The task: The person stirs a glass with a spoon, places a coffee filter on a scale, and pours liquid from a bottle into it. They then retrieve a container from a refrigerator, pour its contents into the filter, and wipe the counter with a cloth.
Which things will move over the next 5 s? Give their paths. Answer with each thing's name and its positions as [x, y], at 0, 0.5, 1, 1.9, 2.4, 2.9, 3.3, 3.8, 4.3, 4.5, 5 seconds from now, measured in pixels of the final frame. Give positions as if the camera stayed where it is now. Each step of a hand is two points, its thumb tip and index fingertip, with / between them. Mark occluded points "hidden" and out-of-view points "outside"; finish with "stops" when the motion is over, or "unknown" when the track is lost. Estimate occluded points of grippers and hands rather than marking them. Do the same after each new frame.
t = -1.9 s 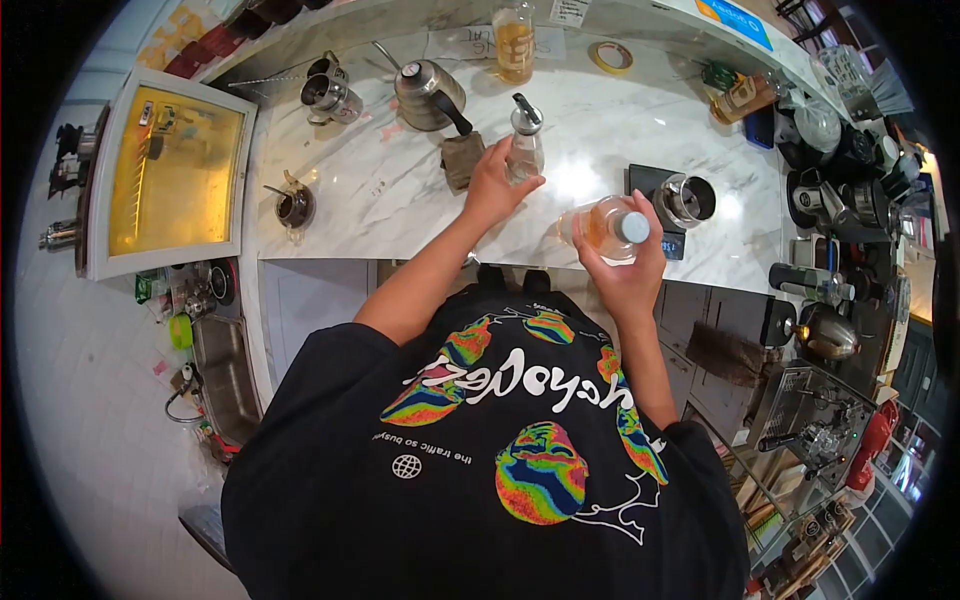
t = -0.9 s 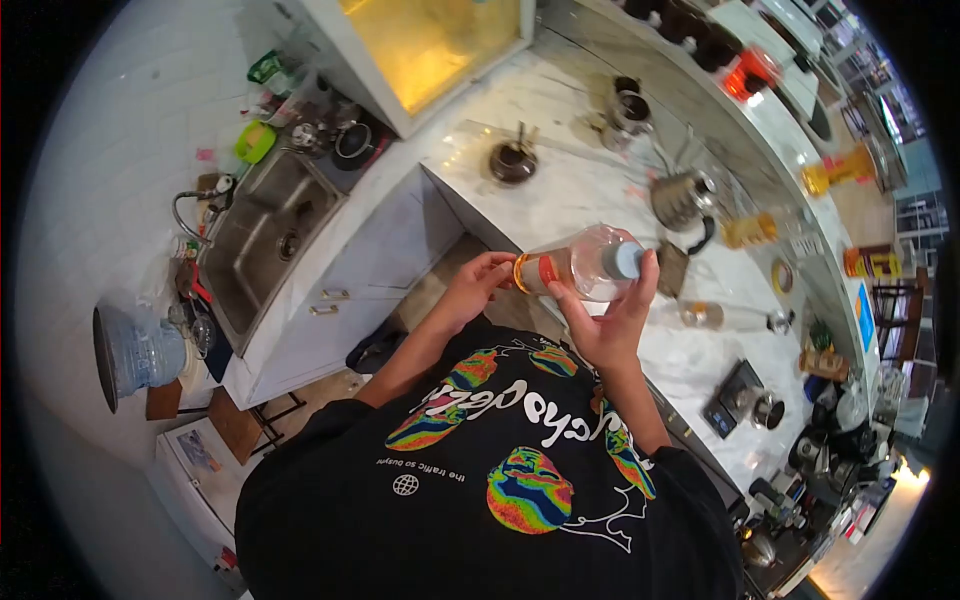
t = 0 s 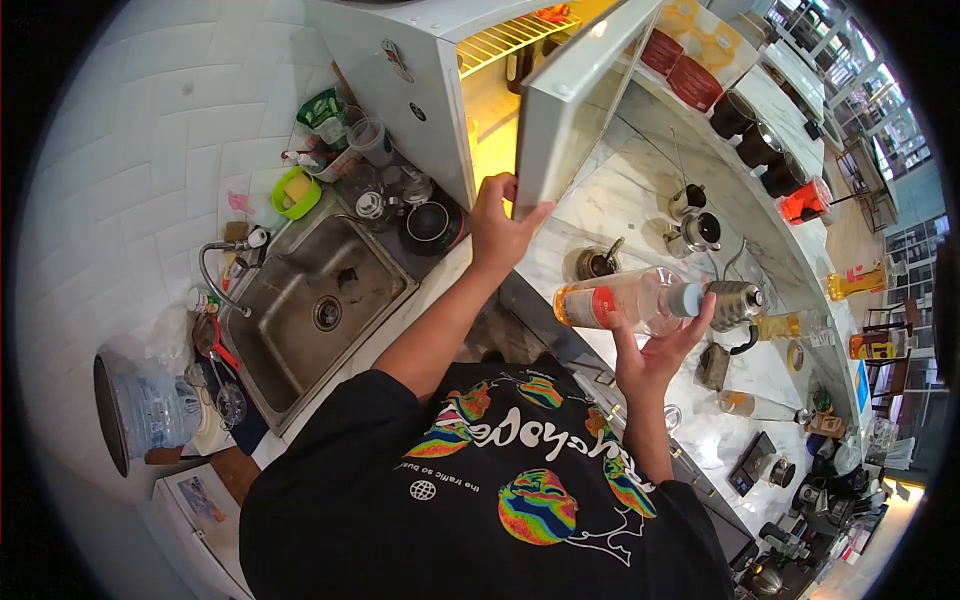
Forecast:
clear plastic bottle with red label: [627, 301] [642, 311] [579, 285] [518, 93] [513, 89] [508, 86] stops
mini fridge glass door: [578, 97] [614, 113] [630, 132] stops
tall bottle with black cap: hidden [552, 82] [552, 82] [552, 82] [552, 82] [552, 82] [552, 82] [553, 78] [513, 129] [498, 132] [515, 199]
left hand: [547, 205]/[513, 181] [569, 230]/[550, 211] [447, 235]/[442, 223] [307, 282]/[307, 275] [295, 294]/[295, 291] [296, 304]/[296, 300] [313, 302]/[312, 299] [320, 309]/[320, 304] [330, 305]/[332, 300] stops
right hand: [610, 316]/[706, 290] [637, 321]/[731, 296] [556, 301]/[606, 251] [491, 92]/[534, 71] [513, 51]/[516, 47] [524, 48]/[514, 39] [521, 93]/[551, 98] [526, 85]/[578, 76] [486, 143]/[532, 118] [474, 148]/[522, 118] [477, 212]/[528, 187]

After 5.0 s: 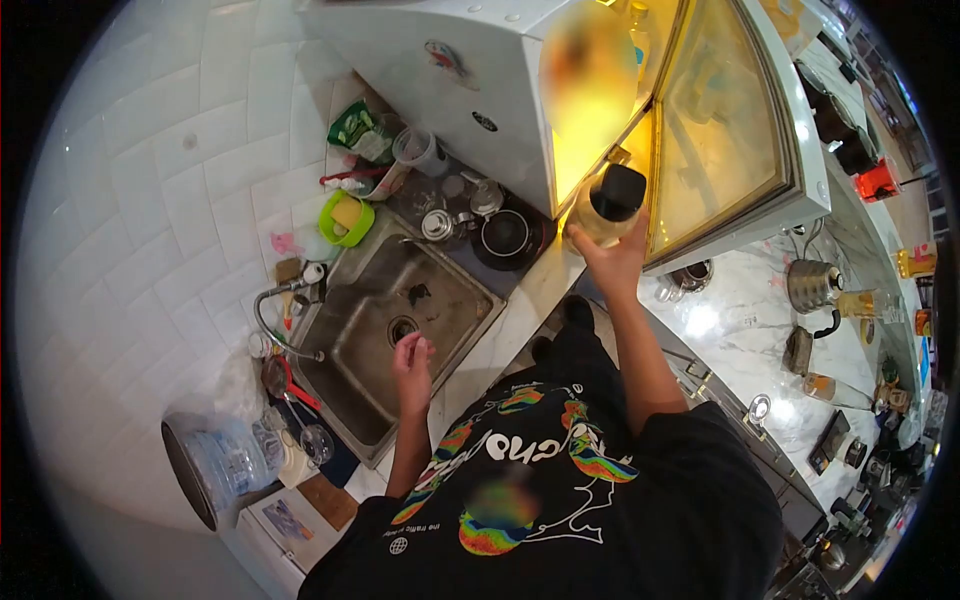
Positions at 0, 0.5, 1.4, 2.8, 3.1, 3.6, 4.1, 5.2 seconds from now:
tall bottle with black cap: [607, 207] [574, 249] [610, 50] hidden hidden hidden hidden hidden
plastic bottle of yellow syrup: [866, 304] [866, 304] [866, 304] [866, 304] [866, 304] [866, 304] [867, 309] [821, 390]
left hand: [420, 340]/[420, 332] [420, 343]/[421, 335] [397, 358]/[394, 353] [606, 353]/[604, 331] [717, 379]/[719, 359] [819, 371]/[819, 353] [827, 362]/[826, 346] [728, 365]/[725, 346]
right hand: [571, 230]/[622, 193] [548, 273]/[592, 226] [583, 63]/[636, 50] [732, 380]/[750, 365] [818, 425]/[835, 411] [903, 336]/[912, 321] [889, 311]/[898, 299] [852, 407]/[869, 386]

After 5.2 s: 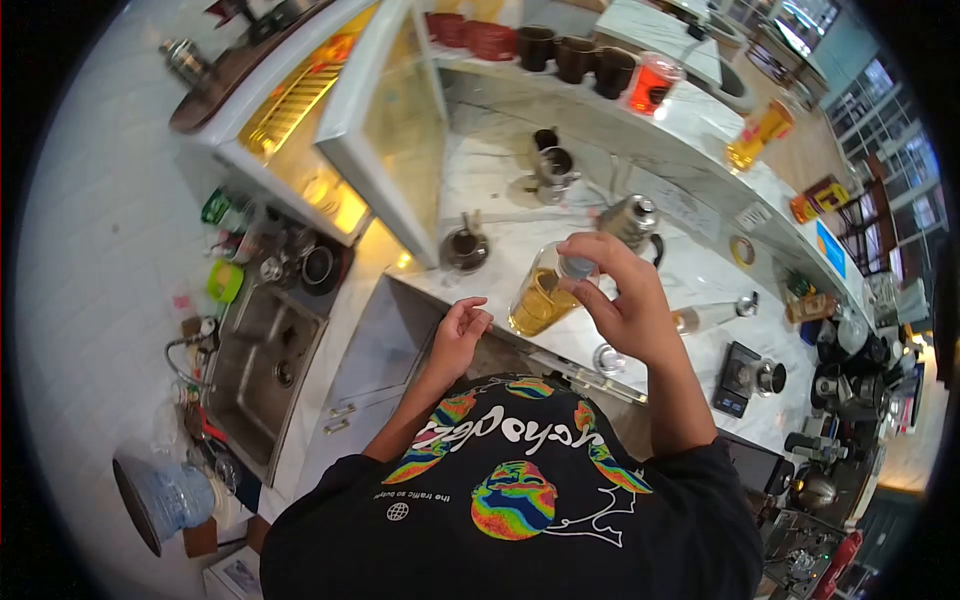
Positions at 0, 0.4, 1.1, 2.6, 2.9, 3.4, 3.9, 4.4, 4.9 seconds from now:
plastic bottle of yellow syrup: [547, 291] [357, 294] [312, 163] [338, 126] [335, 119] [339, 110] [330, 114] stops
left hand: [484, 314]/[484, 301] [344, 324]/[347, 311] [276, 339]/[279, 331] [253, 342]/[258, 341] [252, 338]/[255, 337] [254, 341]/[257, 340] [260, 340]/[262, 338] [268, 336]/[270, 332] [292, 316]/[295, 309]
right hand: [568, 286]/[564, 248] [363, 290]/[347, 255] [316, 148]/[312, 129] [336, 144]/[344, 142] [328, 136]/[334, 131] [334, 135]/[341, 126] [365, 132]/[372, 137] [354, 188]/[364, 183] [396, 223]/[411, 196]

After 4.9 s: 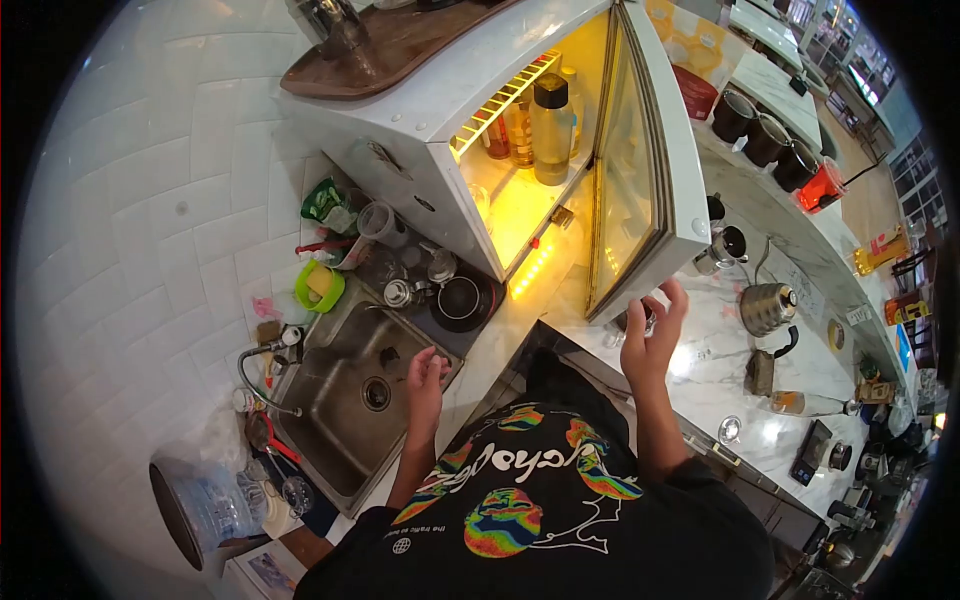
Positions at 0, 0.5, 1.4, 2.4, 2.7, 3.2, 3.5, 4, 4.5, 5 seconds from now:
mini fridge glass door: [642, 165] [574, 155] [554, 152] stops
left hand: [434, 360]/[434, 350] [426, 392]/[426, 382] [472, 403]/[469, 392] [722, 451]/[722, 440] [753, 449]/[754, 438] [782, 454]/[780, 443] [797, 457]/[794, 447] [793, 462]/[789, 453] [791, 462]/[787, 452] [760, 450]/[756, 439]
right hand: [632, 304]/[657, 280] [542, 287]/[561, 253] [623, 362]/[634, 342] [765, 490]/[773, 476] [780, 489]/[789, 477] [826, 477]/[845, 473] [823, 470]/[850, 448] [820, 463]/[846, 440] [858, 468]/[881, 453] [834, 442]/[851, 415]

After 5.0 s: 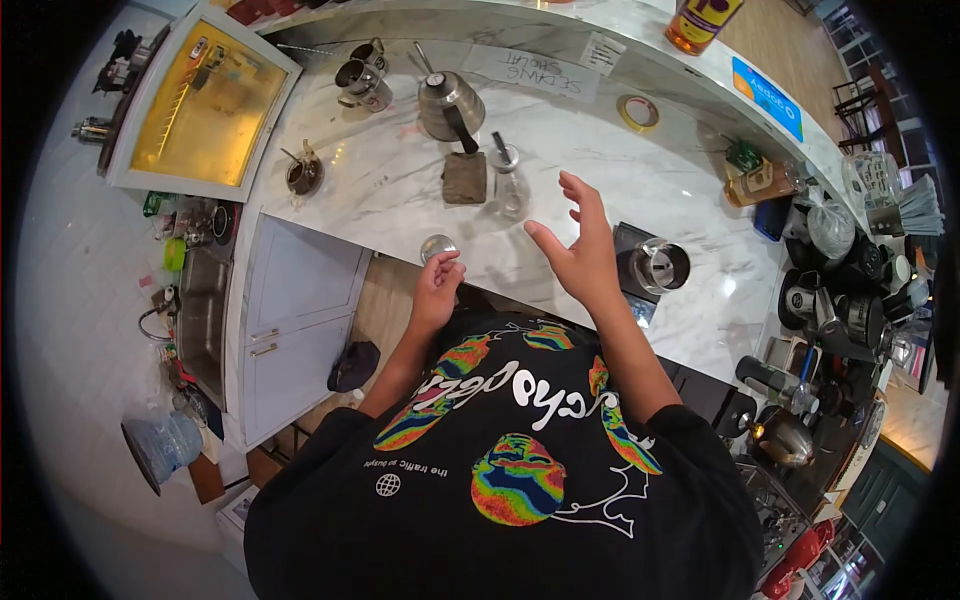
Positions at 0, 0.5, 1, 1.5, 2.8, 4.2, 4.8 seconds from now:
glass bottle with metal pour spout: [509, 186] [518, 184] [413, 230] [315, 329] [164, 316] [195, 301] [195, 301]
left hand: [460, 267]/[458, 254] [398, 232]/[401, 221] [369, 254]/[377, 244] [328, 354]/[337, 344] [202, 359]/[208, 353] [208, 374]/[214, 369] [223, 337]/[230, 330]
right hand: [531, 228]/[564, 177] [491, 180]/[511, 169] [408, 220]/[434, 181] [302, 330]/[330, 259] [159, 311]/[150, 290] [202, 297]/[193, 277] [254, 303]/[261, 286]

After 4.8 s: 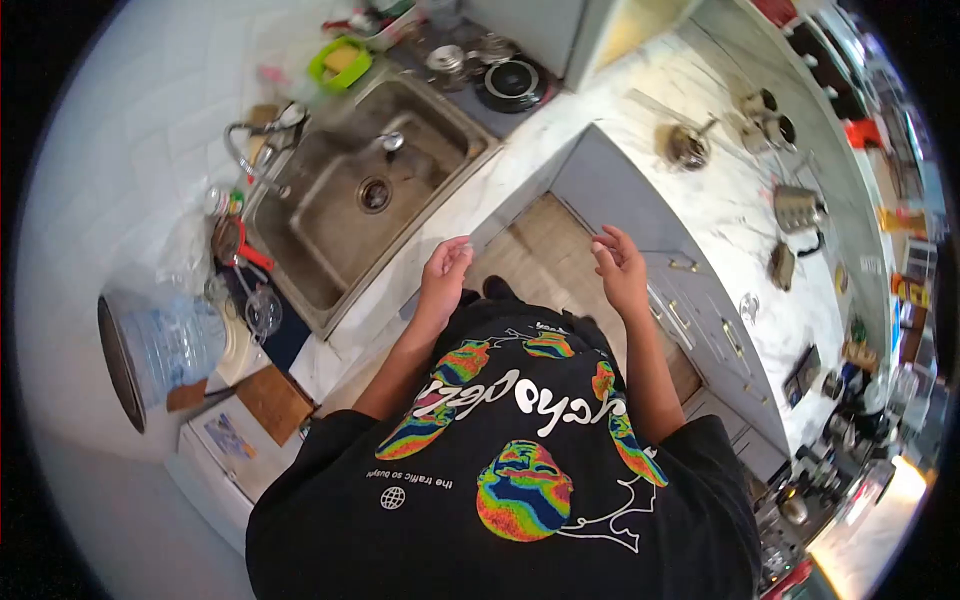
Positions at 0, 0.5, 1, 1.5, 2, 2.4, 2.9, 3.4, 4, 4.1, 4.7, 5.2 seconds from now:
small round metal lid: [750, 307] [750, 307] [750, 307] [748, 306] [769, 312] [796, 301] [808, 288] stops
steel gooseneck kettle: [798, 208] [798, 208] [798, 208] [798, 208] [798, 208] [798, 208] [798, 208] [801, 215] [828, 245] [832, 251] [831, 259] [834, 262]
left hand: [466, 250]/[468, 240] [638, 307]/[634, 292] [695, 344]/[691, 331] [740, 279]/[733, 270] [763, 263]/[757, 256] [783, 244]/[776, 236] [794, 200]/[786, 189] [792, 197]/[784, 191] [782, 228]/[777, 220] [775, 236]/[770, 227] [765, 248]/[760, 239] [756, 251]/[751, 239]
right hand: [597, 247]/[603, 228] [709, 349]/[712, 335] [734, 351]/[751, 342] [741, 319]/[764, 296] [762, 321]/[775, 312] [791, 303]/[802, 299] [805, 290]/[820, 287] [814, 233]/[806, 237] [838, 265]/[830, 269] [841, 270]/[833, 274] [837, 274]/[828, 279] [790, 277]/[802, 269]

